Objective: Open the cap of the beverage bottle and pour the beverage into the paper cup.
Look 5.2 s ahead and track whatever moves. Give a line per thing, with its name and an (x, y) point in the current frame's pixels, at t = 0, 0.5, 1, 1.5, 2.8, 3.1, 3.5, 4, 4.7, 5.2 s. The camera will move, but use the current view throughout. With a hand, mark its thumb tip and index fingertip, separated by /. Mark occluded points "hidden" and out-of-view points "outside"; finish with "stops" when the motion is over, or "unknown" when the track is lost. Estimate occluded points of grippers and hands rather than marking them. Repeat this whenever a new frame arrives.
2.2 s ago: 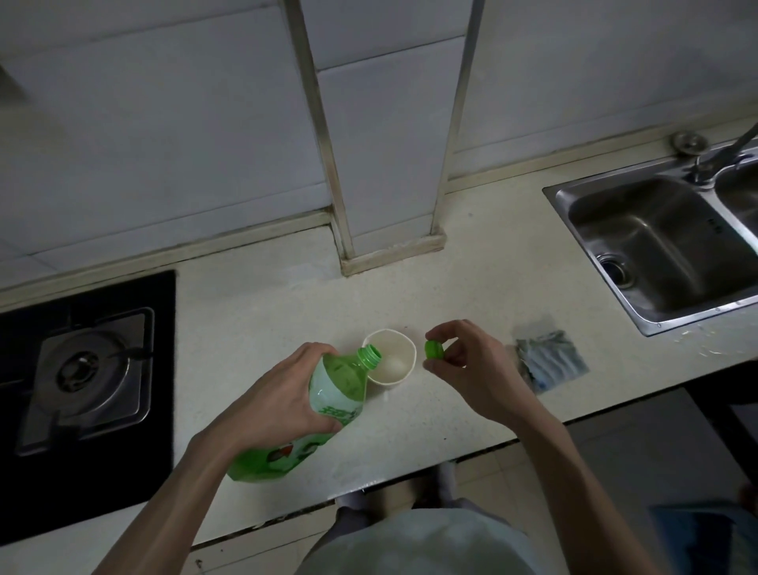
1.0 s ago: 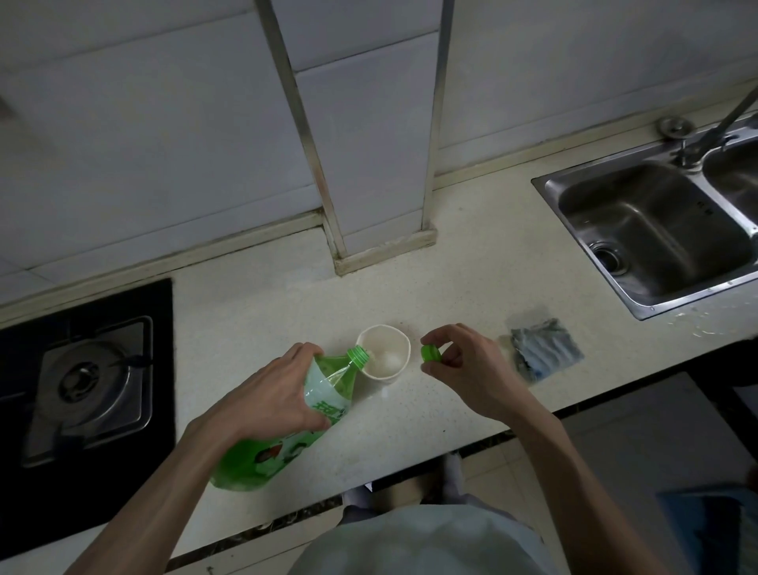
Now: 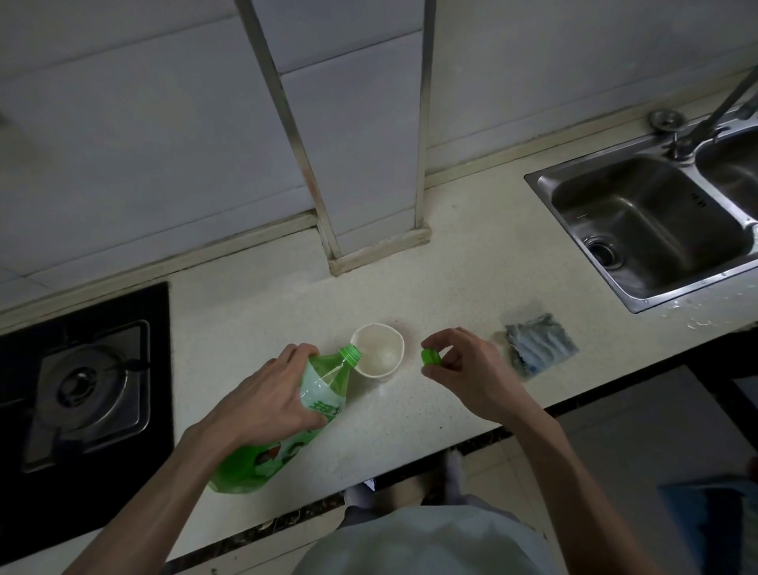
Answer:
green beverage bottle: (285, 426) (288, 426) (288, 428) (284, 433) (279, 438) (281, 438) (280, 437) (280, 437) (284, 431) (302, 404)
green bottle cap: (430, 357) (432, 357) (432, 357) (428, 361) (429, 365) (431, 367) (431, 366) (435, 368) (430, 369) (376, 342)
left hand: (331, 417)/(323, 356) (335, 416)/(325, 354) (334, 419)/(325, 357) (331, 423)/(322, 360) (328, 427)/(318, 361) (329, 428)/(320, 362) (329, 425)/(319, 360) (330, 425)/(319, 359) (333, 420)/(320, 354) (338, 411)/(314, 341)
right hand: (424, 365)/(422, 347) (425, 365)/(424, 347) (424, 366)/(424, 347) (421, 370)/(421, 351) (422, 376)/(420, 355) (423, 375)/(422, 356) (425, 375)/(424, 356) (427, 376)/(426, 356) (424, 378)/(424, 358) (370, 354)/(368, 329)

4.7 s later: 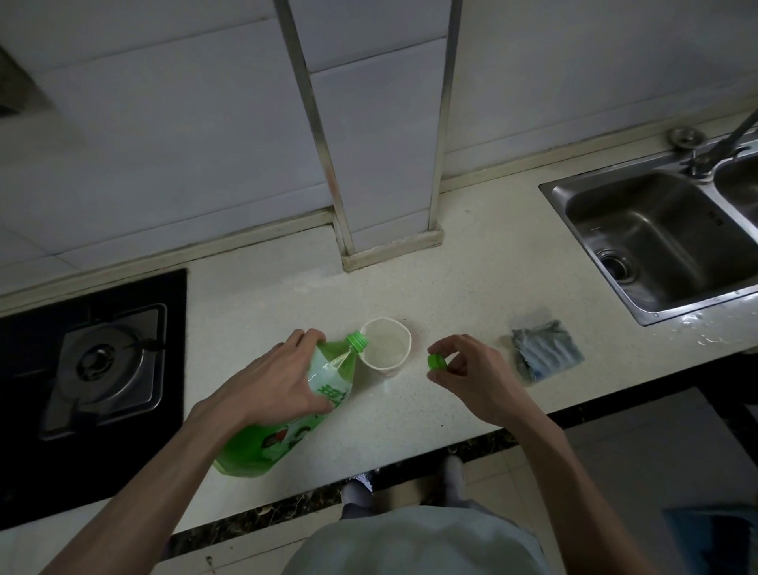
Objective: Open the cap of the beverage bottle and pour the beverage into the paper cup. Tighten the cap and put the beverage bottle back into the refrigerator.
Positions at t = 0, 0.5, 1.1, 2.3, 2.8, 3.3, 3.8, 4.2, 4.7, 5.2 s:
green beverage bottle: (291, 410) (311, 385) (292, 388) (294, 381) (285, 375) (285, 372) (286, 368) (269, 372) (262, 378) (239, 397)
green bottle cap: (436, 362) (385, 330) (319, 337) (325, 319) (303, 324) (307, 319) (312, 315) (285, 324) (299, 322) (280, 312)
left hand: (339, 404)/(330, 340) (345, 393)/(326, 325) (321, 410)/(295, 337) (321, 401)/(301, 327) (314, 394)/(292, 320) (312, 394)/(292, 320) (311, 397)/(294, 319) (296, 399)/(277, 321) (286, 407)/(268, 330) (262, 419)/(257, 334)
right hand: (429, 370)/(430, 351) (378, 341)/(378, 317) (320, 345)/(304, 321) (284, 305)/(348, 341) (294, 305)/(303, 302) (301, 304)/(352, 336) (283, 317)/(332, 328) (267, 324)/(289, 300) (269, 313)/(323, 347) (235, 301)/(291, 341)

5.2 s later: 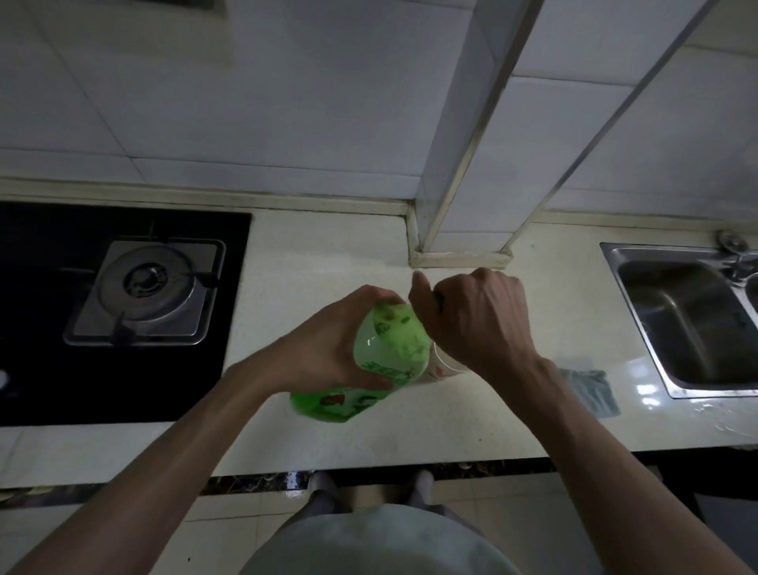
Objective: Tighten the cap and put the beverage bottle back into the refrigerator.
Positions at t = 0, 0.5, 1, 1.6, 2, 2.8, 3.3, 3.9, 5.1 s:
green beverage bottle: (374, 359) (376, 359) (398, 315) (404, 323) (382, 343) (403, 320) (437, 318) (445, 363) hidden
green bottle cap: (444, 289) (439, 272) (432, 253) (456, 257) (447, 281) (474, 268) (488, 261) (430, 284) hidden
left hand: (396, 388)/(404, 303) (399, 389)/(409, 306) (436, 356)/(394, 258) (427, 356)/(416, 270) (396, 381)/(412, 280) (429, 356)/(411, 272) (461, 353)/(442, 268) (475, 368)/(414, 309) unknown
right hand: (417, 266)/(455, 320) (419, 270)/(459, 321) (420, 229)/(458, 273) (447, 231)/(476, 279) (419, 249)/(465, 299) (454, 250)/(469, 290) (471, 238)/(511, 283) (479, 308)/(458, 306) unknown

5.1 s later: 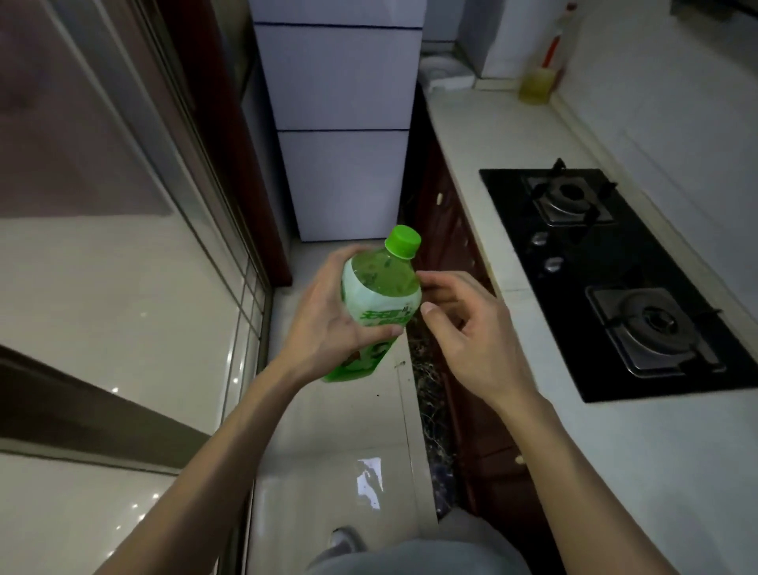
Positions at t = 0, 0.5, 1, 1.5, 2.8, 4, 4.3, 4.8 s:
green beverage bottle: (374, 308) (333, 199) (329, 98) (271, 43) outside (229, 15) (245, 23) (299, 21)
green bottle cap: (403, 241) (346, 146) (329, 48) (273, 2) outside outside outside outside
upper refrigerator door: (339, 12) (339, 12) (339, 12) (339, 12) outside outside outside outside
left hand: (405, 332)/(374, 250) (358, 212)/(325, 156) (350, 108)/(314, 59) (291, 51)/(261, 13) outside (245, 10)/outside (263, 27)/outside (315, 24)/outside
right hand: (428, 304)/(418, 277) (373, 188)/(361, 173) (360, 82)/(349, 71) (302, 33)/(292, 26) outside (270, 13)/(268, 6) (294, 29)/(295, 25) (336, 24)/(342, 29)

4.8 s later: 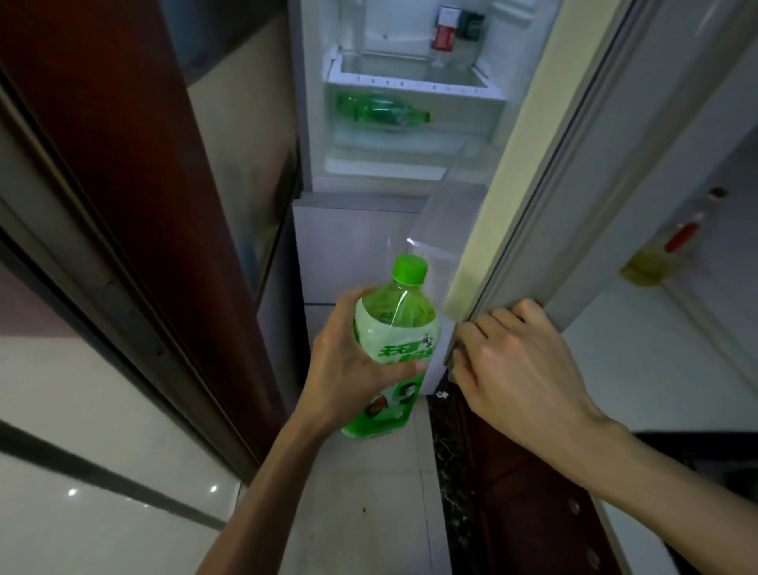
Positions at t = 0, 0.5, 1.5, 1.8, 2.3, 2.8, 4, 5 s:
green beverage bottle: (392, 351) (489, 368) (525, 351) (508, 276) (454, 160) outside outside outside
green bottle cap: (410, 269) (513, 282) (558, 258) (542, 169) (475, 29) outside outside outside
upper refrigerator door: (604, 160) (657, 191) outside stops
left hand: (428, 368)/(382, 294) (525, 391)/(478, 303) (557, 370)/(517, 282) (547, 292)/(493, 203) (493, 164)/(431, 89) (435, 25)/outside outside outside
right hand: (466, 351)/(478, 362) (605, 347)/(608, 339) (572, 321)/(561, 289) (555, 244)/(545, 206) (489, 113)/(483, 76) outside outside outside

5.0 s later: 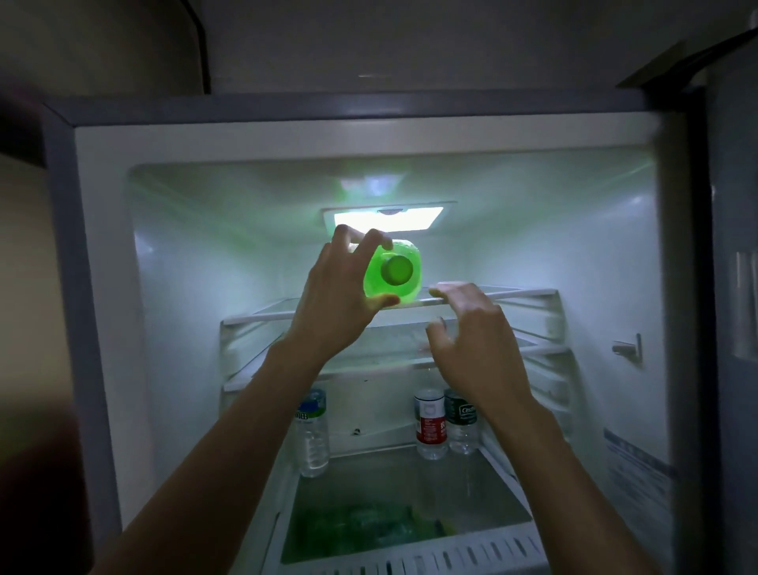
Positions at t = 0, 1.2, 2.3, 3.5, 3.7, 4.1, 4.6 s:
green beverage bottle: (392, 272) (389, 272) (387, 292) hidden hidden hidden hidden
green bottle cap: (397, 270) (391, 272) (395, 289) hidden hidden hidden hidden
upper refrigerator door: (734, 320) (734, 320) (734, 320) (734, 320) (734, 320) (734, 320) outside
left hand: (398, 301)/(385, 246) (390, 271)/(377, 257) (397, 506)/(384, 503) unknown
right hand: (435, 321)/(431, 289) (437, 333)/(427, 298) (443, 424)/(430, 397) unknown

